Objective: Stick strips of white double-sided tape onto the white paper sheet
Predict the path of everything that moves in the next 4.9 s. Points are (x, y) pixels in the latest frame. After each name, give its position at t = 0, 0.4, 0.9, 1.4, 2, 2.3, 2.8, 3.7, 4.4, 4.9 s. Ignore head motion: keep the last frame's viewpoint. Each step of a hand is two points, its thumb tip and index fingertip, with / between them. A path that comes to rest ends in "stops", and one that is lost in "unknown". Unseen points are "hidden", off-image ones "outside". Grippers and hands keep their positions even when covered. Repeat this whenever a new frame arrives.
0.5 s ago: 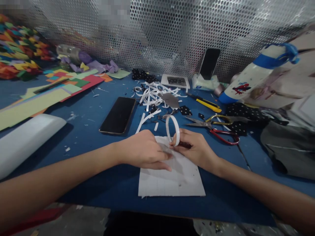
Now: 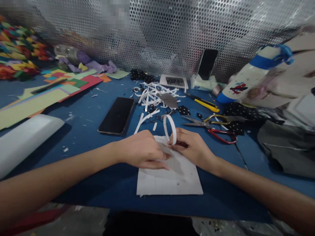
white double-sided tape roll: (170, 130) (173, 127) (171, 124) (170, 124) (170, 121) (169, 122) (176, 121) (178, 121) (174, 121) (164, 117)
scissors with red and gold handles: (212, 127) (212, 127) (212, 127) (212, 127) (212, 127) (212, 127) (211, 126) (209, 133) (206, 142) (212, 126)
left hand: (168, 169)/(165, 163) (169, 158)/(168, 155) (170, 160)/(168, 158) (169, 157)/(163, 156) (170, 151)/(160, 152) (169, 141)/(158, 149) (174, 146)/(185, 140) (170, 137)/(184, 133) (168, 136)/(181, 131) (168, 140)/(177, 115)
right hand: (171, 144)/(170, 147) (171, 143)/(172, 142) (171, 138)/(170, 139) (169, 138)/(170, 139) (169, 134)/(169, 134) (171, 136)/(169, 132) (225, 133)/(218, 124) unknown

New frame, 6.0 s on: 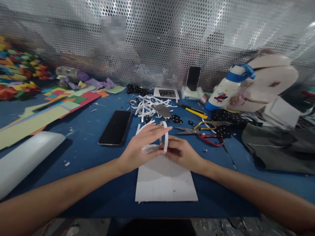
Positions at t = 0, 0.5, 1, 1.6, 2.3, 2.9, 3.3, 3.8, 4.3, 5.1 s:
white double-sided tape roll: (164, 136) (160, 136) (162, 138) (164, 140) (162, 140) (162, 139) (162, 142) (169, 141) (175, 144) (167, 133)
left hand: (166, 151)/(173, 130) (156, 136)/(165, 133) (156, 133)/(164, 128) (163, 149)/(174, 139) (166, 145)/(164, 149) (166, 147)/(162, 151) (160, 137)/(160, 145) (151, 126)/(153, 130) (148, 122)/(156, 120) (167, 151)/(173, 146)
right hand: (164, 153)/(160, 152) (162, 154)/(162, 155) (165, 148)/(166, 142) (170, 144)/(172, 147) (168, 147)/(170, 151) (169, 146)/(171, 150) (172, 142)/(173, 147) (179, 134)/(178, 139) (185, 130)/(178, 133) (169, 146)/(163, 134)

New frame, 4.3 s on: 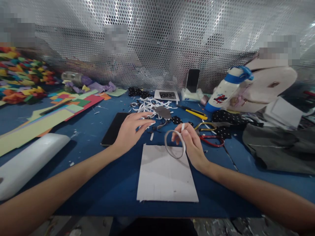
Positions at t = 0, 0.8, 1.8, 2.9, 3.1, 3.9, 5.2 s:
white double-sided tape roll: (175, 144) (167, 133) (167, 132) (170, 131) (171, 131) (170, 131) (166, 132)
left hand: (149, 123)/(156, 121) (166, 150)/(172, 145) (163, 143)/(166, 144) (161, 141)/(165, 142) (162, 141)/(165, 143) stops
right hand: (184, 130)/(178, 133) (168, 146)/(163, 134) (168, 142)/(163, 134) (175, 139)/(168, 132) stops

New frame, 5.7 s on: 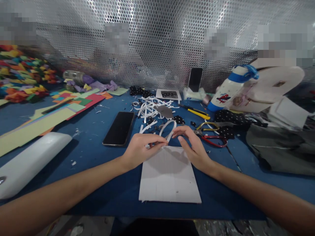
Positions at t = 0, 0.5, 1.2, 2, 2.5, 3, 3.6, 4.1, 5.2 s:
white double-sided tape roll: (168, 132) (169, 134) (179, 127) (207, 112) (181, 141) (184, 151) (182, 152) (181, 153) (175, 161)
white paper sheet: (169, 173) (169, 173) (169, 173) (170, 172) (173, 161) stops
left hand: (166, 144)/(169, 144) (166, 146)/(171, 146) (167, 152)/(174, 153) (169, 206)/(190, 161) (173, 184)/(177, 169) (174, 191)/(177, 183) (174, 188)/(176, 183) (174, 190)/(179, 184) (175, 190)/(178, 186)
right hand: (179, 137)/(174, 132) (177, 137)/(176, 142) (176, 138)/(169, 140) (191, 125)/(190, 122) (180, 160)/(178, 155) (179, 164)/(177, 161) (178, 164)/(177, 161) (179, 164)/(176, 162) (179, 165)/(175, 165)

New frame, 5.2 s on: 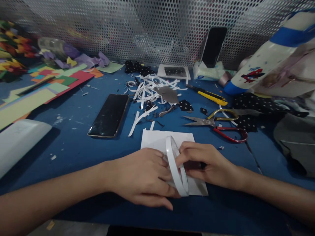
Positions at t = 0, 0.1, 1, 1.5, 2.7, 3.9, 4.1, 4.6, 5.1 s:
white double-sided tape roll: (177, 166) (175, 169) (183, 159) (202, 154) (182, 146) (182, 122) (176, 123) (173, 128) (172, 130)
left hand: (174, 210)/(179, 199) (175, 211)/(177, 199) (176, 198)/(179, 190) (171, 204)/(180, 195) (170, 206)/(180, 197) (170, 194)/(179, 186) stops
right hand: (182, 171)/(176, 171) (183, 170)/(175, 172) (182, 163)/(177, 164) (184, 167)/(182, 165) (176, 163)/(179, 159) (179, 142)/(172, 141) (175, 142)/(169, 141) (174, 144)/(170, 146) (173, 144)/(170, 146)

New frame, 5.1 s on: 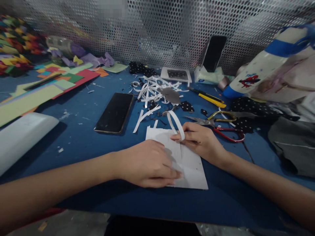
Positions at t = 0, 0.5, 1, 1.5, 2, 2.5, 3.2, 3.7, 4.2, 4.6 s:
left hand: (174, 183)/(181, 179) (173, 183)/(181, 176) (175, 161)/(180, 151) (176, 187)/(185, 176) (179, 168)/(183, 146) (179, 178)/(186, 158) (181, 175)/(183, 155) (182, 170)/(183, 152) (181, 169)/(184, 153) (180, 171)/(186, 156)

